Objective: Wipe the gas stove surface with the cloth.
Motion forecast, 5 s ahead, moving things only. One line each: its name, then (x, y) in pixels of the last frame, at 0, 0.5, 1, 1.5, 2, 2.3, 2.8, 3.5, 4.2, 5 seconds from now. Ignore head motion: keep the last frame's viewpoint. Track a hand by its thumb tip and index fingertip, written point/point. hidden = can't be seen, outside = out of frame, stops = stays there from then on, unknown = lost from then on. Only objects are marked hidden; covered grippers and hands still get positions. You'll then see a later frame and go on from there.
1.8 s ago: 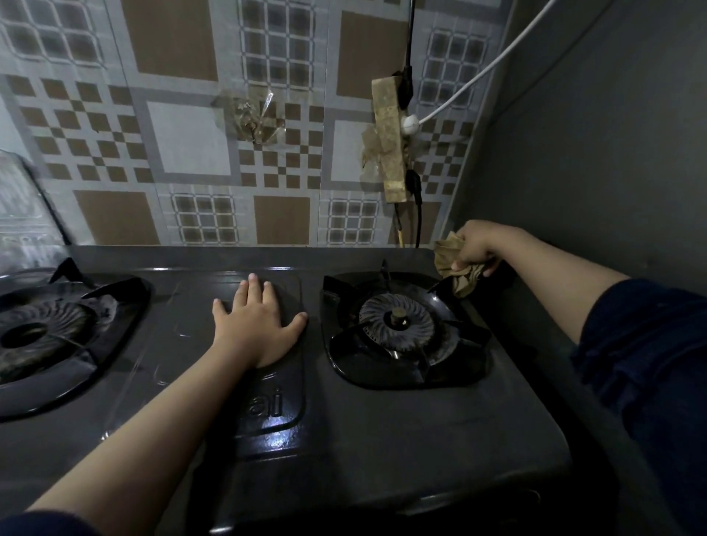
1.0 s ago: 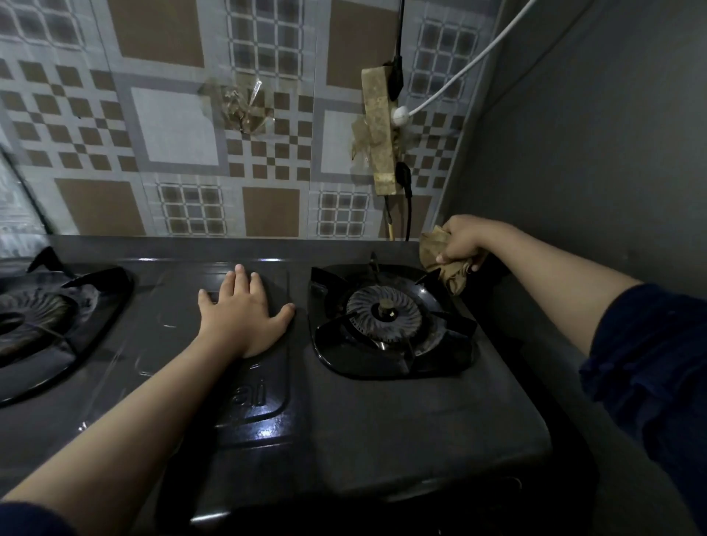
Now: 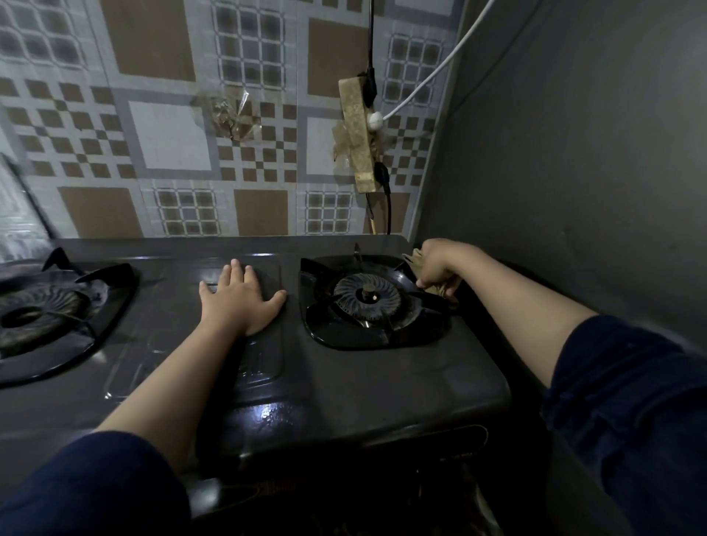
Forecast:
tan cleaning cloth: (431, 276) (449, 271) (460, 291) (463, 322) (429, 345) (412, 356) (306, 278) (212, 257) (9, 204) (35, 248)
left hand: (284, 290)/(247, 264) (284, 289)/(247, 263) (283, 289)/(246, 264) (284, 289)/(246, 264) (284, 290)/(247, 265) (283, 291)/(248, 264) (247, 246)/(257, 265) (187, 235)/(190, 259) outside outside
right hand: (419, 286)/(429, 274) (445, 266)/(452, 265) (459, 290)/(463, 283) (463, 321)/(468, 315) (435, 349)/(440, 343) (411, 359)/(420, 358) (290, 279)/(309, 262) (226, 273)/(207, 253) (43, 210)/outside (78, 243)/(42, 261)

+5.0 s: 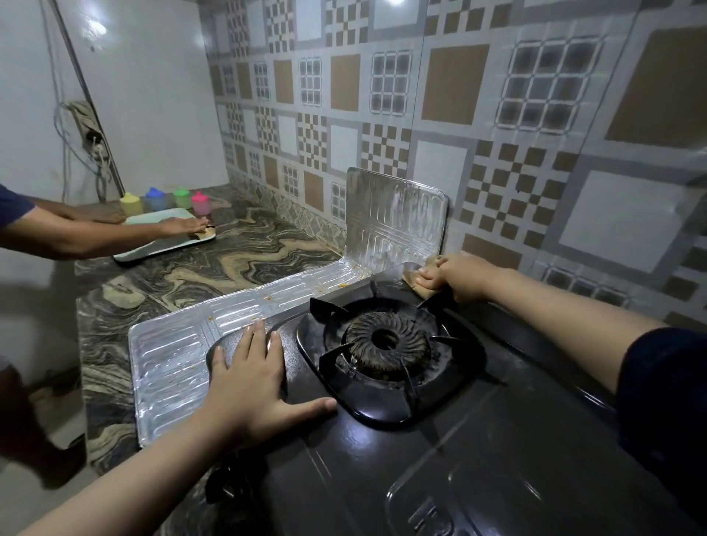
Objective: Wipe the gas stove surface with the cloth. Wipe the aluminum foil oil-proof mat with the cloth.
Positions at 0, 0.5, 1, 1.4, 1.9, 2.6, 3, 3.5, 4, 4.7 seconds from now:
tan cleaning cloth: (423, 279) (406, 267) (403, 262) (434, 280) (496, 325) (577, 379) (463, 277) (362, 453) (299, 413) (166, 283)
left hand: (335, 403)/(280, 326) (336, 402)/(280, 325) (337, 403)/(279, 324) (334, 401)/(280, 325) (333, 402)/(278, 328) (332, 401)/(276, 327) (331, 401)/(276, 326) (309, 368)/(275, 327) (253, 332)/(257, 340) (137, 375)/(136, 327)
right hand: (451, 289)/(421, 289) (416, 274)/(389, 271) (451, 281)/(418, 277) (452, 297)/(429, 294) (509, 334)/(479, 330) (589, 377)/(558, 374) (478, 270)/(458, 272) outside/(361, 477) (303, 387)/(300, 393) (169, 284)/(176, 280)

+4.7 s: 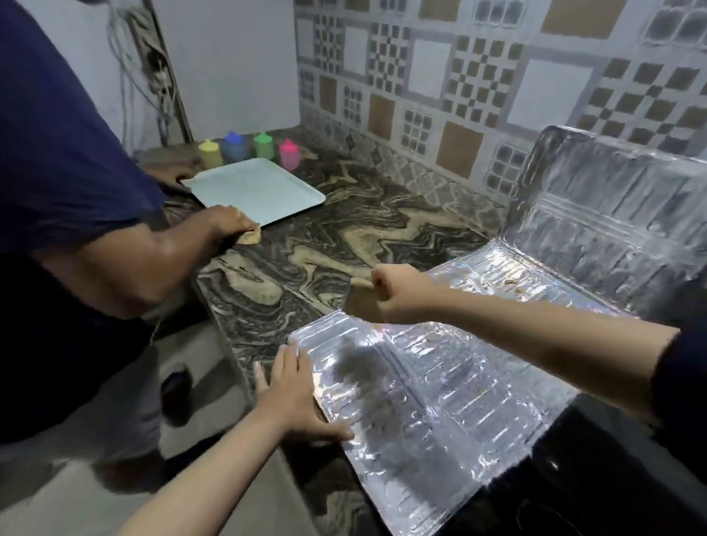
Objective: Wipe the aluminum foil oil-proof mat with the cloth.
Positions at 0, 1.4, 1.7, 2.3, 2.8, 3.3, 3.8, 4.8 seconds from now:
tan cleaning cloth: (366, 300) (414, 479) (416, 465) (297, 341) (295, 337) (305, 361) (323, 416) (370, 467)
aluminum foil oil-proof mat: (486, 320) (485, 328) (473, 322) (445, 324) (439, 317) (440, 322) stops
left hand: (360, 432)/(302, 342) (350, 433)/(293, 340) (344, 438)/(287, 344) (304, 449)/(267, 350) (306, 441)/(268, 346) (301, 450)/(265, 345) (299, 454)/(262, 345) (299, 458)/(262, 344)
right hand: (370, 302)/(379, 297) (451, 475)/(426, 479) (440, 442)/(432, 454) (320, 362)/(289, 327) (281, 345)/(291, 309) (290, 378)/(298, 336) (305, 438)/(317, 386) (381, 479)/(367, 458)

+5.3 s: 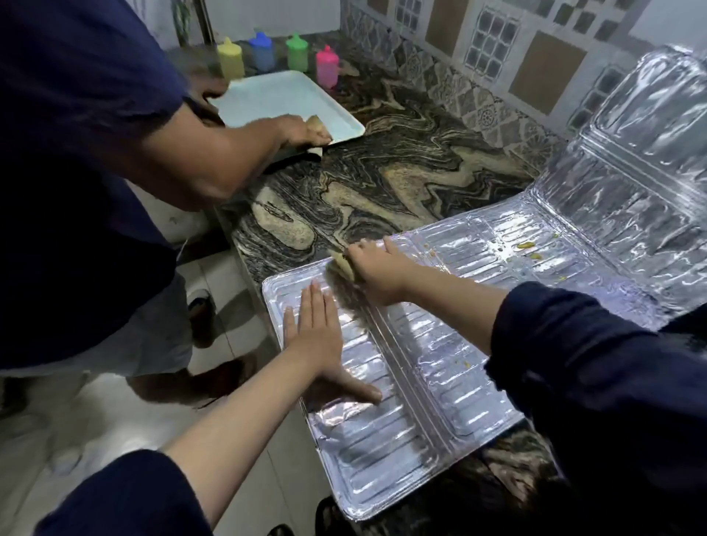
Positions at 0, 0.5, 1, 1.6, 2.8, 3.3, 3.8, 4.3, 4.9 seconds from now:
tan cleaning cloth: (347, 267) (345, 272) (372, 314) (408, 391) (403, 269) (348, 265) (353, 268) (373, 297) (419, 375)
aluminum foil oil-proof mat: (503, 282) (497, 282) (497, 300) (499, 309) (496, 306) (482, 291) (481, 294) (475, 305) (476, 315)
left hand: (377, 400)/(325, 292) (378, 401)/(323, 292) (381, 401)/(321, 293) (382, 408)/(321, 292) (355, 417)/(296, 302) (379, 383)/(318, 289) (386, 379)/(321, 283) stops
right hand: (355, 286)/(354, 259) (333, 267)/(345, 237) (358, 311)/(372, 273) (394, 390)/(414, 337) (385, 280)/(414, 273) (337, 260)/(356, 234) (351, 256)/(358, 234) (371, 294)/(379, 265) (411, 379)/(428, 336)

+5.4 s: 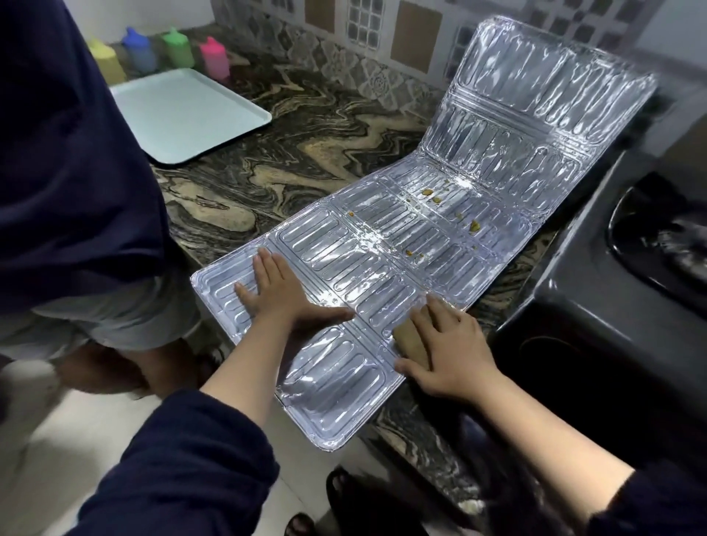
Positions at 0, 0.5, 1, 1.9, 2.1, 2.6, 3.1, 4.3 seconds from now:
tan cleaning cloth: (415, 338) (374, 251) (307, 219) (354, 253) (368, 264) (405, 297) (421, 321) (297, 218)
aluminum foil oil-proof mat: (409, 238) (412, 234) (407, 228) (414, 244) (414, 245) (411, 249) (409, 247) (380, 236)
left hand: (361, 313)/(273, 256) (348, 331)/(257, 266) (375, 299)/(295, 247) (374, 299)/(294, 247) (375, 296)/(294, 246) (376, 301)/(295, 248) (377, 301)/(295, 248) (343, 303)/(261, 252)
right hand: (396, 356)/(412, 305) (362, 262)/(383, 252) (296, 229)/(298, 197) (343, 253)/(346, 226) (355, 264)/(358, 237) (393, 302)/(395, 270) (408, 337)/(420, 298) (297, 242)/(290, 230)

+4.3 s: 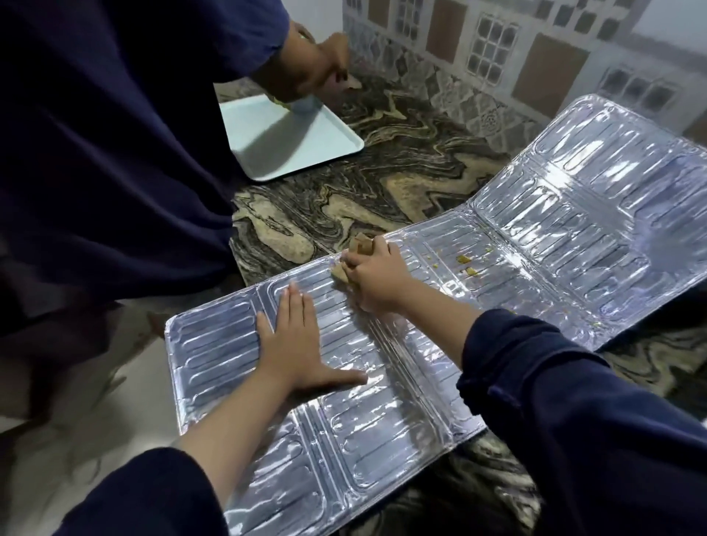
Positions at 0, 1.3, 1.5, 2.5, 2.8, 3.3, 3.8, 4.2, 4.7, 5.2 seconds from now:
tan cleaning cloth: (352, 262) (386, 244) (390, 247) (464, 348) (496, 382) (465, 387) (401, 251) (357, 259) (380, 287) (414, 338)
aluminum foil oil-proof mat: (436, 309) (432, 306) (428, 309) (414, 308) (415, 306) (410, 320) (371, 338) (381, 328) (375, 330) (373, 322)
left hand: (371, 378)/(307, 291) (377, 310)/(345, 272) (375, 309)/(343, 270) (372, 308)/(341, 269) (373, 307)/(341, 269) (363, 319)/(333, 277) (324, 332)/(296, 277) (373, 332)/(336, 286) (370, 324)/(334, 284) (366, 321)/(332, 285)
right hand: (345, 289)/(343, 272) (372, 257)/(376, 229) (374, 260)/(377, 232) (442, 361)/(454, 325) (461, 400)/(477, 362) (461, 394)/(477, 371) (394, 258)/(410, 253) (348, 278)/(357, 255) (371, 303)/(371, 272) (399, 356)/(404, 316)

